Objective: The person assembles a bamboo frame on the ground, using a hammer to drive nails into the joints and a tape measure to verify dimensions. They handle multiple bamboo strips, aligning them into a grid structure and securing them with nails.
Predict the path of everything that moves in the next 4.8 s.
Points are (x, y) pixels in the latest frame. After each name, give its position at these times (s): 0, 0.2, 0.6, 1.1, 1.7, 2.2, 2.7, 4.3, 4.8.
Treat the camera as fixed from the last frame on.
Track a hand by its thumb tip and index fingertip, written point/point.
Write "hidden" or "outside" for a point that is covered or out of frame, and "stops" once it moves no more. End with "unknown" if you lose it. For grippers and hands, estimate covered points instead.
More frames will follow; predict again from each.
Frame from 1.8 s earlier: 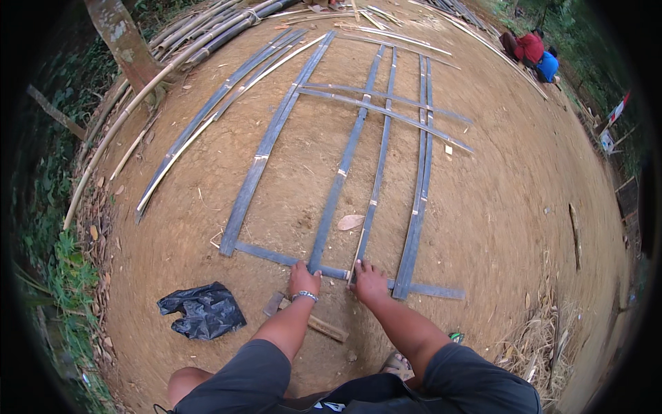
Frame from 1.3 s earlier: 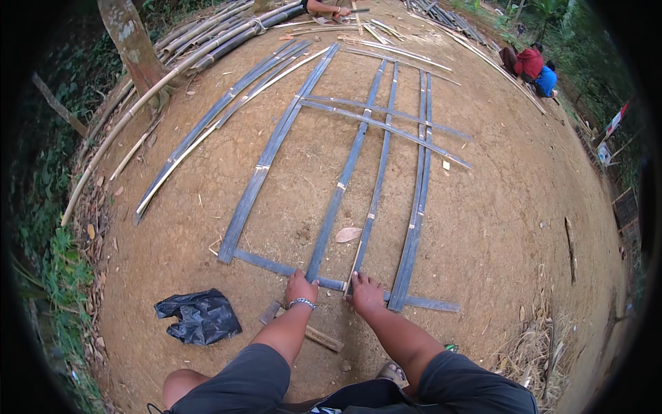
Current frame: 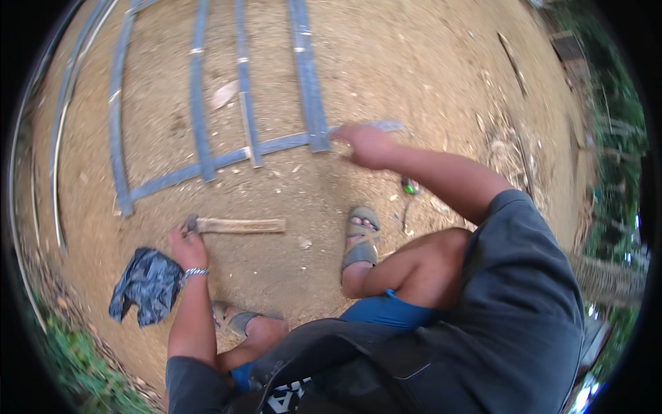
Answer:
green tape measure: (411, 186) (411, 186) (408, 178) (221, 148) (360, 382) (598, 246) (542, 195) hidden hidden
left hand: (190, 234)/(182, 227) (184, 228)/(185, 228) (225, 202)/(221, 200) (217, 138)/(221, 134) (133, 345)/(134, 334) outside (403, 21)/(348, 31) unknown
right hand: (341, 162)/(332, 138) (408, 156)/(422, 140) (396, 187)/(417, 172) (241, 176)/(216, 122) (361, 384)/(305, 326) (534, 276)/(525, 242) (516, 217)/(515, 197) unknown

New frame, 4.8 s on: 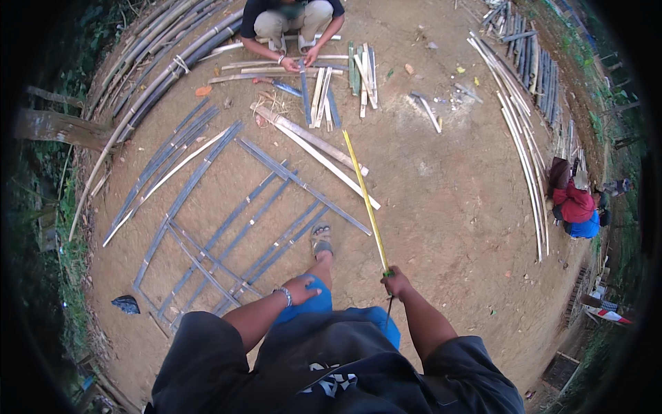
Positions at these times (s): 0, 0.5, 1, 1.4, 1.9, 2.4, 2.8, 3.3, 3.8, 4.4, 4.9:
green tape measure: (388, 274) (368, 224) (372, 222) (365, 214) (356, 205) stops
short dark bamboo slat: (305, 95) (305, 95) (320, 121) (317, 131) (328, 129) (332, 127) (332, 127) (332, 125) stops
left hand: (318, 290)/(309, 278) (309, 176)/(301, 175) (317, 130)/(304, 129) (319, 138)/(316, 136) (332, 136)/(332, 131) (337, 135)/(337, 131) (336, 133)/(337, 129) (335, 131)/(336, 126) stops
right hand: (380, 281)/(387, 270) (364, 228)/(367, 221) (364, 226)/(367, 219) (360, 218)/(363, 211) (352, 210)/(355, 201) (352, 207)/(356, 199) stops

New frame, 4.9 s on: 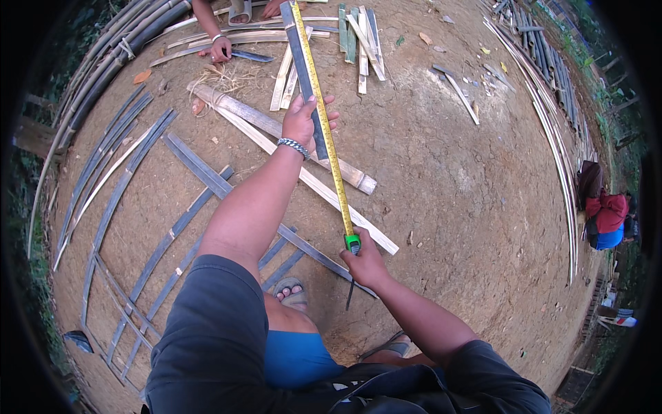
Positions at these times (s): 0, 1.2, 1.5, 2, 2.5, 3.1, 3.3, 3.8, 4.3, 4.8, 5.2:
green tape measure: (353, 243) (360, 239) (361, 240) (361, 241) (363, 242) (371, 272) (370, 279) (377, 284) (375, 288) (365, 274) (360, 269)
short dark bamboo slat: (305, 83) (323, 72) (326, 73) (328, 64) (333, 64) (327, 134) (311, 133) (322, 129) stops
short pale bamboo slat: (306, 82) (306, 82) (306, 82) (306, 82) (306, 82) (306, 82) (306, 82) (306, 82) (308, 68) (306, 102) (308, 116)
left hand: (314, 96)/(318, 92) (330, 79)/(334, 75) (332, 79)/(336, 76) (335, 83)/(339, 80) (340, 86)/(343, 84) (330, 148)/(329, 147) (317, 154)/(312, 147) (287, 102)/(287, 93) (299, 107)/(296, 99) (296, 149)/(301, 151) (312, 162)/(312, 157)
right hand: (343, 251)/(356, 231) (348, 248)/(361, 227) (349, 248)/(362, 228) (349, 249)/(363, 229) (351, 250)/(363, 232) (359, 277)/(367, 266) (361, 285)/(370, 271) (365, 288)/(376, 275) (363, 293)/(374, 280) (354, 283)/(362, 268) (349, 276)/(357, 263)

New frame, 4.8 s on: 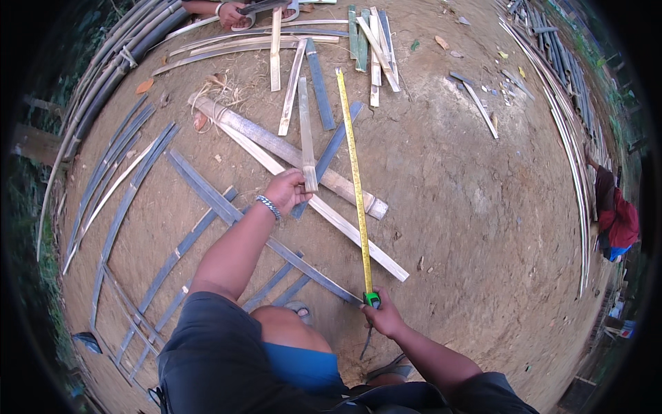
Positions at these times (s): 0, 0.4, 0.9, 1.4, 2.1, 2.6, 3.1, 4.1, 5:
green tape measure: (372, 299) (368, 294) (368, 296) (366, 298) (364, 287) (366, 287) (365, 287) (380, 305) (405, 330)
short pale bamboo slat: (306, 135) (312, 143) (316, 141) (313, 138) (307, 132) (309, 128) (310, 127) (290, 153) (298, 150)
left hand: (303, 170)/(308, 171) (321, 183)/(321, 176) (336, 193)/(335, 181) (335, 189)/(337, 178) (329, 174)/(334, 165) (332, 172)/(335, 166) (332, 173)/(335, 166) (298, 187)/(302, 185) (221, 184)/(217, 184)
right hand: (361, 308)/(370, 292) (356, 302)/(365, 287) (356, 305)/(367, 286) (355, 306)/(366, 286) (354, 297)/(366, 276) (357, 295)/(369, 273) (355, 294)/(368, 273) (369, 312)/(378, 297) (400, 342)/(400, 320)

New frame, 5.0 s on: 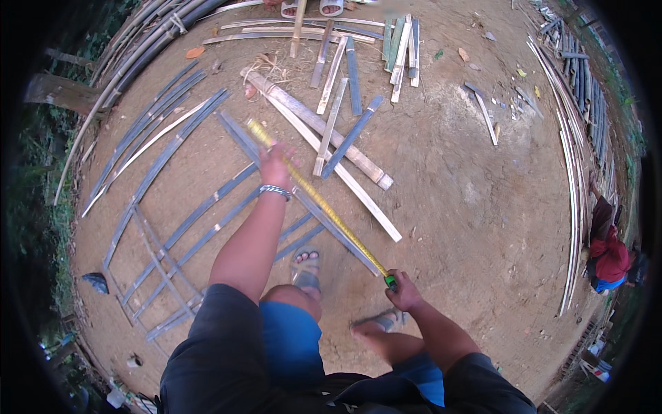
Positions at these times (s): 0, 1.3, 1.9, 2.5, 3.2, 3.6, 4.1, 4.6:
green tape measure: (391, 282) outside outside (207, 407) (195, 413) (164, 402) (147, 383) (148, 370)
left hand: (269, 143)/(261, 143) outside outside outside outside (134, 412)/(135, 410) (101, 376)/(101, 370) (104, 348)/(106, 342)
right hand: (386, 291)/(389, 272) outside outside/(254, 410) (193, 400)/(195, 395) (186, 409)/(189, 402) (162, 405)/(165, 397) (146, 387)/(149, 379) (146, 373)/(149, 365)

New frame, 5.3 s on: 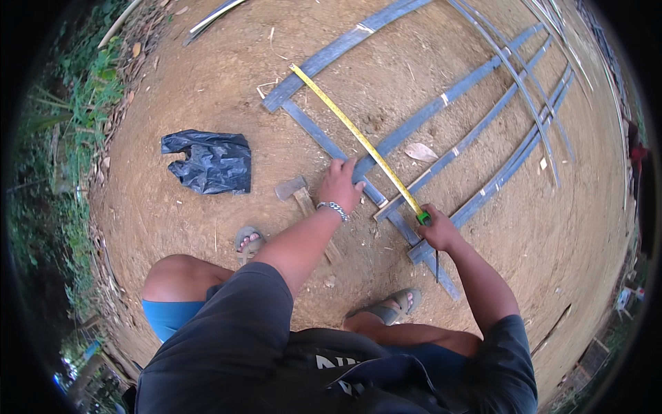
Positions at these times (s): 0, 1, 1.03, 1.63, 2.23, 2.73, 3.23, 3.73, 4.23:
green tape measure: (424, 217) (418, 232) stops
long dark bamboo strip: (445, 99) (443, 99) (442, 96) (415, 116) (416, 122) (422, 131) stops
left hand: (362, 185)/(352, 160) (358, 179)/(345, 172) (358, 179)/(344, 172) (358, 178)/(343, 171) (361, 185)/(347, 178) (369, 196)/(356, 188) stops
right hand: (420, 228)/(423, 210) (416, 242)/(417, 222) stops

